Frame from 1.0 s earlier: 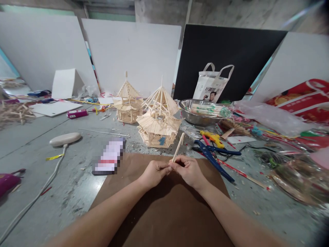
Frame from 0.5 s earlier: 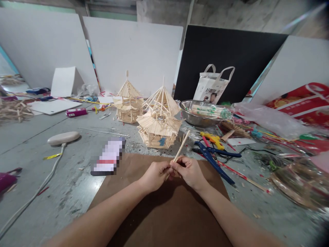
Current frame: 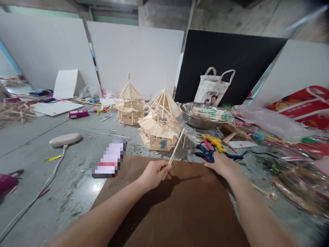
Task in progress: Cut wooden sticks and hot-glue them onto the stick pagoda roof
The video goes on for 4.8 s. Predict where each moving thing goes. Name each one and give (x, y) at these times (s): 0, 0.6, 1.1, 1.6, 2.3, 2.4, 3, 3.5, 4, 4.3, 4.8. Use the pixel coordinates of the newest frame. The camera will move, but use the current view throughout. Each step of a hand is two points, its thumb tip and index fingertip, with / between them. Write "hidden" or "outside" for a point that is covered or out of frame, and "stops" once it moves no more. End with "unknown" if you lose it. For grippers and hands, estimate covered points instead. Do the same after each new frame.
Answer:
bunch of wooden sticks: (174, 154) (173, 151) (168, 152) (171, 150) (173, 154) (174, 154) (179, 160) (179, 161) (178, 160) (175, 159) (170, 163)
blue pipe cutter: (209, 154) (210, 144) (205, 151) (204, 151) (194, 156) (191, 159) (187, 165) (187, 166) (187, 166) (185, 165) (182, 166)
left hand: (172, 166)/(171, 173) (171, 164)/(172, 171) (170, 161)/(171, 168) (169, 161)/(169, 168) (172, 164)/(173, 173) (173, 165)/(172, 174) (174, 170)/(173, 180) (174, 171)/(173, 180) (174, 170)/(172, 180) (173, 168)/(170, 179) (171, 170)/(168, 176)
right hand: (208, 162)/(213, 159) (208, 152)/(212, 146) (203, 157)/(201, 152) (199, 157)/(198, 152) (196, 164)/(189, 150) (195, 167)/(185, 153) (193, 172)/(181, 160) (191, 173)/(180, 163) (191, 173)/(182, 163) (187, 172)/(184, 165) (184, 171)/(182, 172)

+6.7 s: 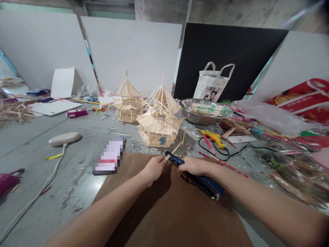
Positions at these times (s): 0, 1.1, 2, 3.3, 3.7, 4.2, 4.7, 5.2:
bunch of wooden sticks: (169, 156) hidden (169, 156) (168, 156) (169, 156) (167, 149) (167, 147) (171, 150)
blue pipe cutter: (193, 176) (194, 176) (194, 176) (192, 178) (194, 179) (191, 169) (189, 153) (198, 151)
right hand: (181, 172)/(180, 172) (180, 173)/(180, 173) (180, 174)/(181, 177) (179, 175)/(182, 179) (181, 177)/(182, 178) (182, 166)/(177, 162) (183, 156)/(190, 150) (179, 155)/(177, 149)

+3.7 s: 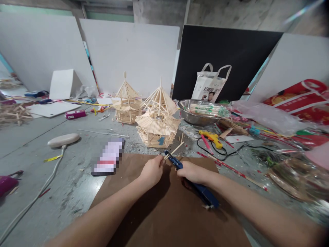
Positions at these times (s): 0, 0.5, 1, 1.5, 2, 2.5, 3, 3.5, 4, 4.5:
bunch of wooden sticks: (168, 156) (165, 149) (165, 148) (169, 150) (168, 160) (168, 162) (168, 162) (169, 162) (168, 165) (167, 167)
blue pipe cutter: (190, 178) (186, 168) (186, 153) (191, 153) stops
left hand: (163, 161)/(163, 166) (161, 155)/(160, 161) (160, 155)/(159, 160) (163, 157)/(163, 163) (166, 163)/(166, 168) (165, 164)/(163, 171) (165, 165)/(163, 172) (166, 164)/(164, 171) (166, 167)/(163, 174) (165, 169)/(162, 176)
right hand: (179, 177)/(180, 178) (180, 166)/(175, 162) (182, 156)/(189, 151) (177, 155)/(175, 150) (175, 160)/(171, 157) (172, 162)/(170, 160) (172, 163)/(170, 162) (173, 162)/(172, 162) (174, 166)/(173, 166) (174, 168)/(173, 170)

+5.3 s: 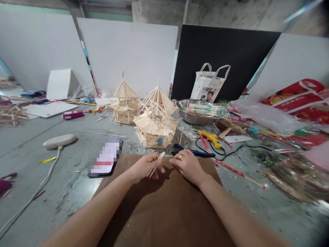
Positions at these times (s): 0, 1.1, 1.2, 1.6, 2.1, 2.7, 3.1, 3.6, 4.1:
bunch of wooden sticks: (156, 165) (165, 170) (166, 168) (166, 168) (167, 167) (163, 165) (160, 164) stops
short wooden stick offcut: hidden hidden hidden hidden hidden (179, 151) (178, 152) (172, 154) (172, 148)
left hand: (164, 160)/(162, 164) (172, 168)/(173, 173) (172, 169)/(174, 174) (172, 169)/(170, 172) (171, 169)/(171, 173) (170, 167)/(167, 167) (166, 167)/(161, 166) stops
right hand: (173, 162)/(171, 163) (168, 162)/(168, 164) (169, 161)/(169, 163) (167, 162)/(167, 164) (166, 163)/(167, 164) (172, 157)/(170, 158) (173, 162)/(170, 164) (172, 163)/(169, 163) (176, 159)/(174, 160)

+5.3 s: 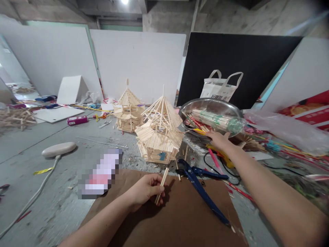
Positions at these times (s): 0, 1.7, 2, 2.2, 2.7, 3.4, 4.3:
bunch of wooden sticks: (162, 185) (161, 184) (161, 184) (161, 185) (160, 187) (165, 195) (165, 193)
yellow utility knife: (199, 131) (197, 122) (200, 115) (201, 127) (192, 158) (192, 172) (192, 172)
pair of wooden chopsticks: hidden (205, 116) (225, 100) (230, 112) (201, 150) (190, 176) (177, 181)
clear and red chopstick wrapper: hidden (205, 116) (223, 104) (227, 115) (201, 151) (188, 180) (172, 191)
steel bowl: (210, 119) (210, 126) stops
left hand: (167, 188)/(165, 187) (167, 186)/(165, 184) (166, 187)/(165, 185) (166, 188)/(164, 186) (165, 193)/(162, 189) (176, 205)/(166, 211) (173, 201)/(162, 209)
right hand: (212, 140)/(204, 137) (203, 124)/(206, 124) (207, 114)/(210, 118) (209, 127)/(210, 134) (194, 150)/(198, 157) (177, 172)/(163, 178) (176, 180)/(174, 186)

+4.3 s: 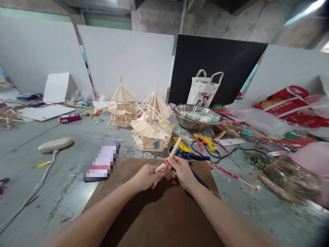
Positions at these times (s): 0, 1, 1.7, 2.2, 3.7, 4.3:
bunch of wooden sticks: (159, 168) (140, 156) (158, 162) (160, 174) (161, 166) (151, 157)
pair of wooden chopsticks: (169, 158) (209, 143) (170, 174) (169, 176) (170, 158) (156, 180)
clear and red chopstick wrapper: (165, 165) (151, 154) (191, 225) (191, 225) (191, 225) hidden
left hand: (166, 172)/(158, 180) (141, 160)/(135, 164) (162, 166)/(160, 173) (167, 178)/(167, 183) (166, 171)/(168, 172) (151, 161)/(148, 168)
right hand: (168, 157)/(167, 163) (235, 145)/(226, 145) (183, 146)/(180, 153) (180, 148)/(177, 154) (167, 162)/(163, 163) (161, 175)/(155, 174)

